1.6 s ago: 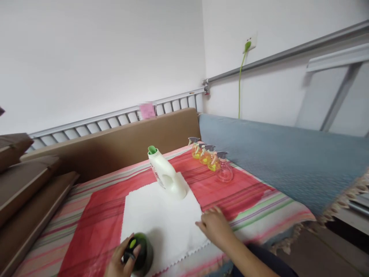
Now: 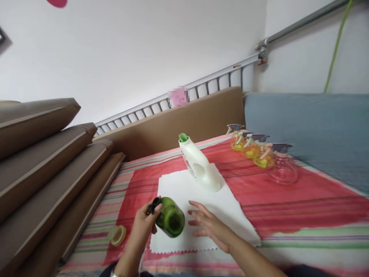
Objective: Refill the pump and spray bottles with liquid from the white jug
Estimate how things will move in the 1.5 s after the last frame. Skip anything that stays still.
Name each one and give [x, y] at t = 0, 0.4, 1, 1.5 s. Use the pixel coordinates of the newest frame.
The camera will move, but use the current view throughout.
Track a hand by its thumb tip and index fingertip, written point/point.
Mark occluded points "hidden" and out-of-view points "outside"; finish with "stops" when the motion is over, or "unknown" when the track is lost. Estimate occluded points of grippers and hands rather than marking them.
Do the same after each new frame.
dark green bottle: [170, 217] [196, 209] [194, 215] [196, 216]
black pump head with tube: [154, 205] [178, 196] [154, 169] [177, 190]
left hand: [162, 204]/[161, 201] [187, 196]/[177, 184] [151, 147]/[156, 147] [177, 173]/[182, 174]
right hand: [194, 211]/[189, 204] [211, 204]/[193, 202] [208, 208]/[195, 202] [210, 208]/[194, 201]

